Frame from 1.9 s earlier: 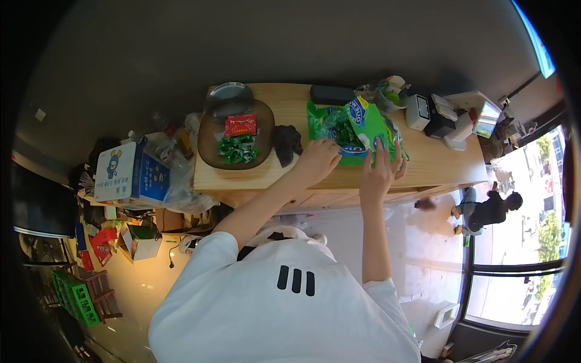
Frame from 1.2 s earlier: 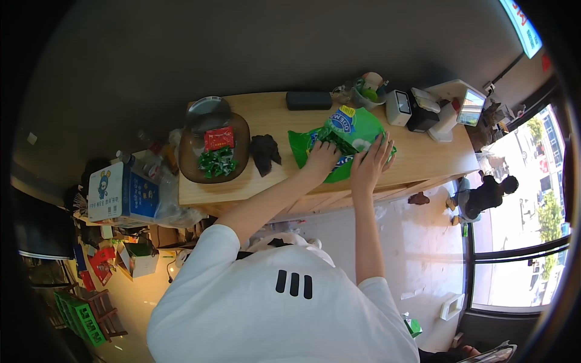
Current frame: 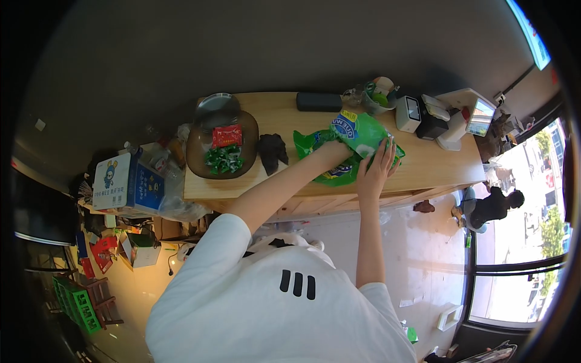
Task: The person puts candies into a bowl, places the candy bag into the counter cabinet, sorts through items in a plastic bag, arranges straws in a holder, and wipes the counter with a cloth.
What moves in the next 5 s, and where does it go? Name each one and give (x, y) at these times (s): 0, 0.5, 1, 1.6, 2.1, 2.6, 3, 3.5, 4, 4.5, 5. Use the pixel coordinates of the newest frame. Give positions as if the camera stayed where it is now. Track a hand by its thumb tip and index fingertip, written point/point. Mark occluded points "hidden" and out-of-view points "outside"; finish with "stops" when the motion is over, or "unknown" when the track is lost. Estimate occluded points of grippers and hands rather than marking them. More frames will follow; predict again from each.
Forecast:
large green candy bag: (350, 148) (347, 145) (345, 148) (344, 149) (352, 147) (347, 145) (346, 147) (335, 147) (336, 147) (337, 147) (344, 145)
handful of green wrapped candies: hidden (337, 152) (292, 144) (224, 158) hidden hidden hidden hidden hidden hidden hidden
handful of green wrapped candies: hidden hidden hidden hidden hidden hidden (311, 151) (229, 147) (227, 156) hidden hidden
single green wrapped candy: hidden hidden hidden hidden hidden hidden hidden (282, 171) (285, 169) (222, 143) hidden
left hand: (343, 158)/(351, 155) (334, 163)/(345, 154) (300, 147)/(302, 135) (304, 163)/(306, 153) (361, 157)/(370, 153) (350, 158)/(358, 157) (310, 162)/(320, 155) (227, 151)/(228, 140) (285, 179)/(288, 171) (231, 152)/(231, 143) (332, 173)/(342, 163)
right hand: (369, 156)/(384, 139) (366, 155)/(380, 137) (366, 157)/(380, 139) (366, 158)/(381, 139) (366, 162)/(376, 140) (367, 159)/(379, 138) (367, 157)/(380, 137) (357, 154)/(368, 133) unknown

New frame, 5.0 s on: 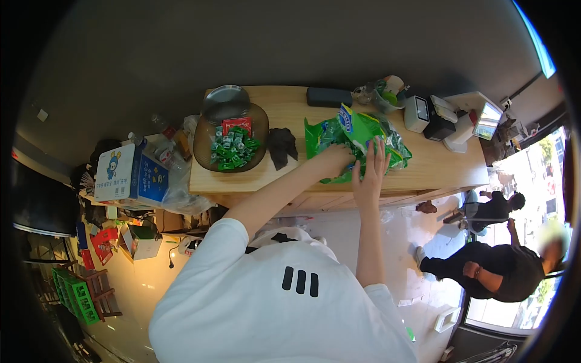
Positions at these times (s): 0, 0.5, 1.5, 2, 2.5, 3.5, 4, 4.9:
handful of green wrapped candies: hidden hidden hidden (352, 156) (340, 155) (233, 139) hidden hidden
left hand: (341, 169)/(352, 160) (348, 162)/(354, 149) (355, 157)/(365, 151) (347, 162)/(360, 159) (337, 161)/(349, 154) (289, 147)/(290, 132) (376, 163)/(386, 158) (339, 166)/(345, 165)

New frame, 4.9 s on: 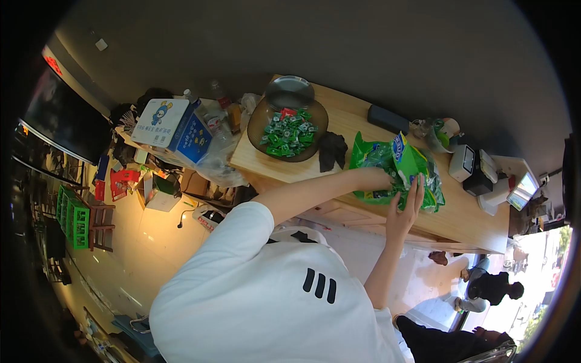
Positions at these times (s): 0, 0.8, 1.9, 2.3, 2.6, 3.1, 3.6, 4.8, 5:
brown translucent bowl: (288, 128) (288, 128) (288, 128) (288, 128) (288, 128) (288, 128) (288, 128) (290, 89) (292, 93)
handful of green wrapped candies: (387, 182) (314, 119) (316, 127) hidden hidden hidden hidden hidden hidden
handful of green wrapped candies: hidden hidden hidden (366, 160) (291, 124) (284, 131) hidden hidden hidden
left hand: (380, 189)/(385, 189) (309, 130)/(318, 120) (392, 185)/(396, 186) (362, 167)/(374, 162) (293, 128)/(298, 118) (286, 137)/(286, 130) (343, 186)/(347, 168) (257, 102)/(255, 97) (262, 101)/(258, 100)
right hand: (401, 194)/(416, 176) (396, 188)/(409, 169) (400, 196)/(415, 177) (398, 192)/(412, 174) (384, 181)/(395, 161) (387, 185)/(401, 166) (404, 191)/(425, 175) (314, 114)/(322, 106) (312, 113)/(322, 106)

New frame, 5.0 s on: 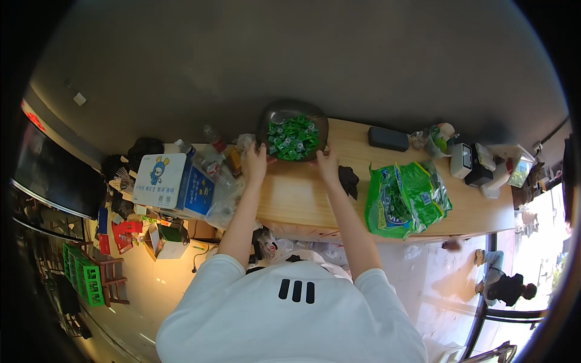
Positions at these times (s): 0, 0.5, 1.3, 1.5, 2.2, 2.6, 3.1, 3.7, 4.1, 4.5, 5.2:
large green candy bag: (406, 198) (406, 198) (423, 205) (435, 210) (443, 209) (451, 209) (449, 217) (433, 279) (446, 287) (459, 259) (444, 244)
left hand: (263, 145)/(258, 143) (302, 173)/(293, 161) (386, 211)/(388, 179) (411, 225)/(414, 197) (438, 238)/(455, 224) (431, 226)/(450, 213) (441, 245)/(445, 234) (417, 288)/(415, 279) (434, 291)/(432, 283) (441, 261)/(441, 256) (427, 239)/(412, 240)
right hand: (318, 151)/(325, 141) (339, 198)/(349, 179) (429, 234)/(431, 230) (444, 230)/(447, 222) (450, 221)/(446, 221) (444, 230)/(453, 218) (442, 228)/(444, 221) (429, 295)/(433, 286) (443, 295)/(446, 287) (458, 269)/(462, 260) (445, 262)/(449, 253)

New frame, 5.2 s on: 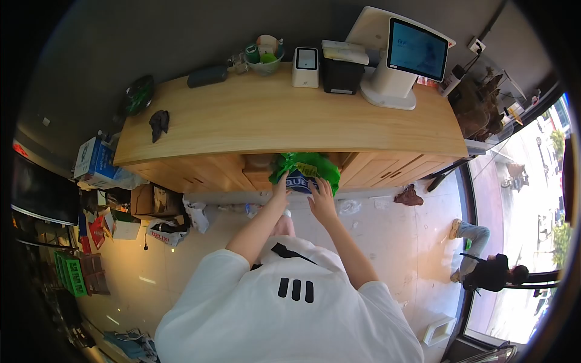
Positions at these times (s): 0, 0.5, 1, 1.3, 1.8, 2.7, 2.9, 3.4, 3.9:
large green candy bag: (305, 172) (306, 172) (309, 167) (312, 167) hidden hidden (296, 153) hidden hidden
dark cloth: (159, 123) (159, 123) (159, 123) (159, 123) (159, 123) (159, 123) (159, 123) (159, 123) (156, 142)
left hand: (288, 171)/(281, 177) (286, 169)/(290, 175) (294, 170)/(296, 170) (296, 160)/(302, 170) (296, 151)/(301, 164) (289, 188)/(292, 170) (261, 195)/(258, 179) (154, 159)/(148, 149) (144, 142)/(143, 130)
right hand: (313, 197)/(311, 182) (320, 176)/(314, 178) (322, 172)/(325, 166) (322, 170)/(326, 166) (327, 155)/(324, 152) (301, 176)/(306, 162) (266, 184)/(264, 169) (173, 146)/(168, 134) (147, 141)/(143, 130)

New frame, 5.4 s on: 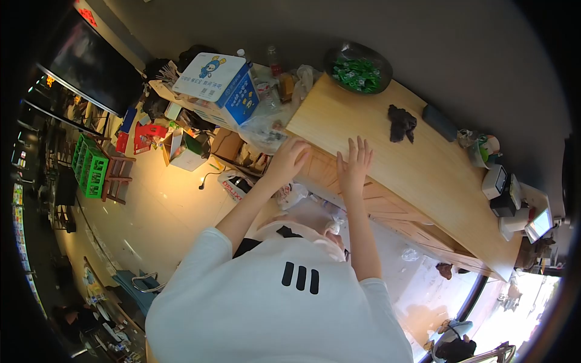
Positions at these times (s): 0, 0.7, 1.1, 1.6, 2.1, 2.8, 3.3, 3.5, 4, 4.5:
white plastic bag with burger logo: (272, 140) (272, 140) (272, 140) (265, 133) (272, 142) (264, 139) (260, 141) (258, 141) (252, 144) (252, 153)
left hand: (308, 155)/(308, 148) (267, 172)/(267, 167) (259, 151)/(261, 149) (248, 149)/(254, 141) (256, 140)/(253, 129) (230, 140)/(231, 135) (230, 136)/(231, 127) (228, 137)/(228, 128) (227, 134)/(230, 129) (239, 141)/(237, 134)
right hand: (340, 155)/(352, 141) (280, 174)/(280, 166) (273, 173)/(274, 167) (265, 151)/(272, 136) (266, 167)/(280, 154) (270, 149)/(269, 142) (282, 154)/(282, 149) (278, 152)/(279, 149) (257, 154)/(267, 145) (255, 142)/(263, 137)

